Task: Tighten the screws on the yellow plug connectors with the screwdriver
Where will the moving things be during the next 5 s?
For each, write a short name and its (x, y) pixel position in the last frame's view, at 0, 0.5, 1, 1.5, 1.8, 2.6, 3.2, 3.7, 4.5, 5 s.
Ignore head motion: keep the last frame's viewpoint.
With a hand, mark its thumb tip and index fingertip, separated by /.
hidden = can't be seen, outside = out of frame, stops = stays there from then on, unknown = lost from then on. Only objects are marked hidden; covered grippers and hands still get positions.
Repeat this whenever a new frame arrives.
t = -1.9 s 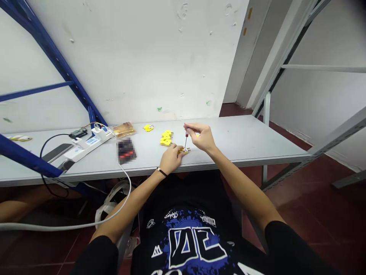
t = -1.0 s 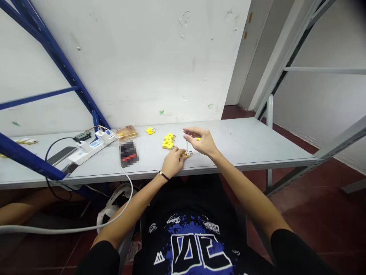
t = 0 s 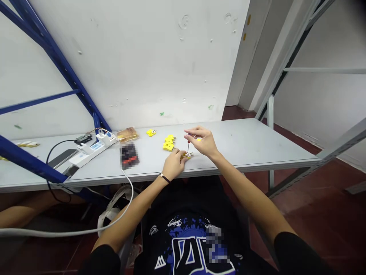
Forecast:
red-handled screwdriver: (189, 142) (189, 142) (188, 143) (189, 141) (189, 142) (190, 173) hidden hidden (169, 209) (202, 126)
right hand: (184, 136)/(183, 131) (186, 135)/(185, 129) (185, 136)/(184, 132) (187, 134)/(185, 130) (185, 135)/(185, 131) (190, 146)/(177, 143) (194, 196)/(180, 188) (191, 187)/(188, 190) (174, 211)/(172, 212) (199, 126)/(201, 128)

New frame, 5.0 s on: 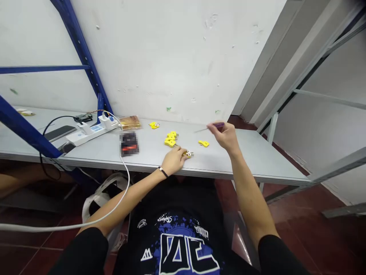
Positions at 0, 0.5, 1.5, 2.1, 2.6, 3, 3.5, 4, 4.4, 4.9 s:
red-handled screwdriver: (209, 128) (196, 140) stops
right hand: (207, 128)/(207, 130) (196, 131)/(196, 138) (193, 137)/(189, 126) (190, 135)/(189, 128) (196, 135)/(190, 127) (198, 134)/(192, 125) (195, 133)/(190, 127) stops

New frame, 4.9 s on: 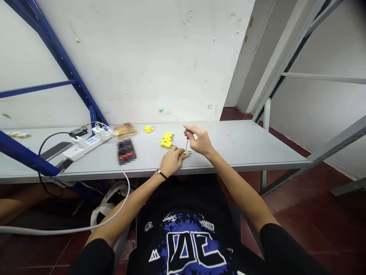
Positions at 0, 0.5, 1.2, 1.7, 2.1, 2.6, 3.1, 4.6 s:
red-handled screwdriver: (188, 140) (189, 140) (187, 140) (191, 139) (200, 131) (191, 140) hidden (190, 142)
right hand: (188, 133)/(181, 127) (189, 133)/(182, 128) (187, 134)/(179, 131) (192, 130)/(184, 127) (199, 126)/(196, 123) (191, 144)/(186, 144) (185, 145)/(182, 145) (186, 136)/(181, 131)

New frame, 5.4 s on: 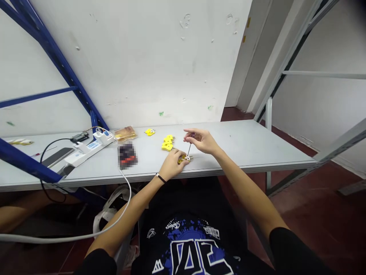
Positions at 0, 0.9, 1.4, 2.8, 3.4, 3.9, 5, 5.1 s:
red-handled screwdriver: (190, 144) (188, 145) (188, 145) (213, 125) (209, 126) (205, 132) stops
yellow plug housing: (183, 160) (183, 159) (183, 159) hidden (187, 133) (190, 134) (192, 141) (192, 140)
white pronged plug insert: (188, 158) (187, 159) (187, 158) hidden (190, 132) (195, 133) (196, 141) (196, 141)
left hand: (188, 161)/(187, 158) (188, 161)/(187, 157) (188, 161)/(187, 157) (189, 140)/(194, 142) (188, 134)/(190, 134) (196, 138)/(191, 133) (197, 145)/(193, 140) (197, 145)/(193, 140)
right hand: (186, 139)/(183, 131) (185, 142)/(179, 135) (184, 143)/(178, 136) (211, 121)/(208, 116) (208, 124)/(202, 126) (199, 132)/(197, 133) (213, 122)/(210, 128) (213, 122)/(210, 129)

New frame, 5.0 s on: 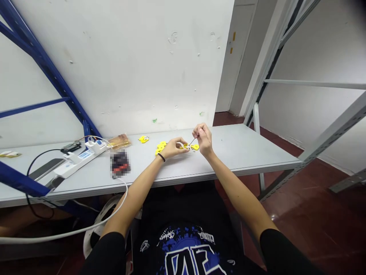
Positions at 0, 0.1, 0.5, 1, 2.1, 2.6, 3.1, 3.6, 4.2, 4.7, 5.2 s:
red-handled screwdriver: (196, 138) (196, 138) (196, 138) (195, 138) (197, 140) (205, 143) (205, 142) (208, 137) (210, 132) (183, 148) (176, 155)
yellow plug housing: (185, 147) (185, 147) (185, 146) (185, 146) (179, 143) (181, 143) (182, 142) (181, 142) (182, 144) (181, 165) (176, 166)
white pronged plug insert: (189, 147) (189, 147) (189, 147) (188, 147) (183, 143) (187, 143) (189, 142) (195, 140) (199, 148) stops
left hand: (190, 151)/(186, 146) (190, 151)/(186, 146) (189, 151)/(185, 146) (189, 151)/(185, 146) (183, 146)/(181, 142) (185, 147)/(183, 142) (186, 147)/(185, 140) (182, 145)/(182, 139) (183, 146)/(184, 141) (179, 170)/(177, 162) (175, 170)/(172, 170)
right hand: (201, 129)/(200, 135) (201, 129)/(200, 135) (201, 128)/(200, 135) (200, 130)/(199, 136) (197, 130)/(197, 137) (185, 147)/(183, 142) (187, 145)/(186, 142) (194, 142)/(193, 139) (203, 131)/(202, 131) (181, 148)/(180, 147) (172, 152)/(171, 146)

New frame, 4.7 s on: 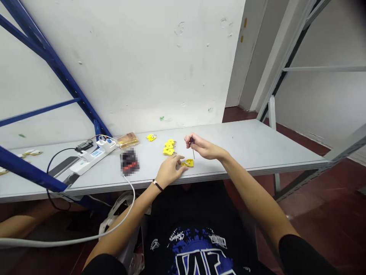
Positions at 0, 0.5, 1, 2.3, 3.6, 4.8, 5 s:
red-handled screwdriver: (192, 146) (185, 153) (184, 152) (185, 153) (181, 153) stops
left hand: (187, 168)/(185, 160) (184, 168)/(180, 169) stops
right hand: (190, 146)/(188, 145) (181, 151)/(179, 144) (179, 152)/(178, 146) (183, 148)/(179, 144) (177, 153)/(173, 144) (178, 148)/(173, 144) (177, 149)/(175, 145)

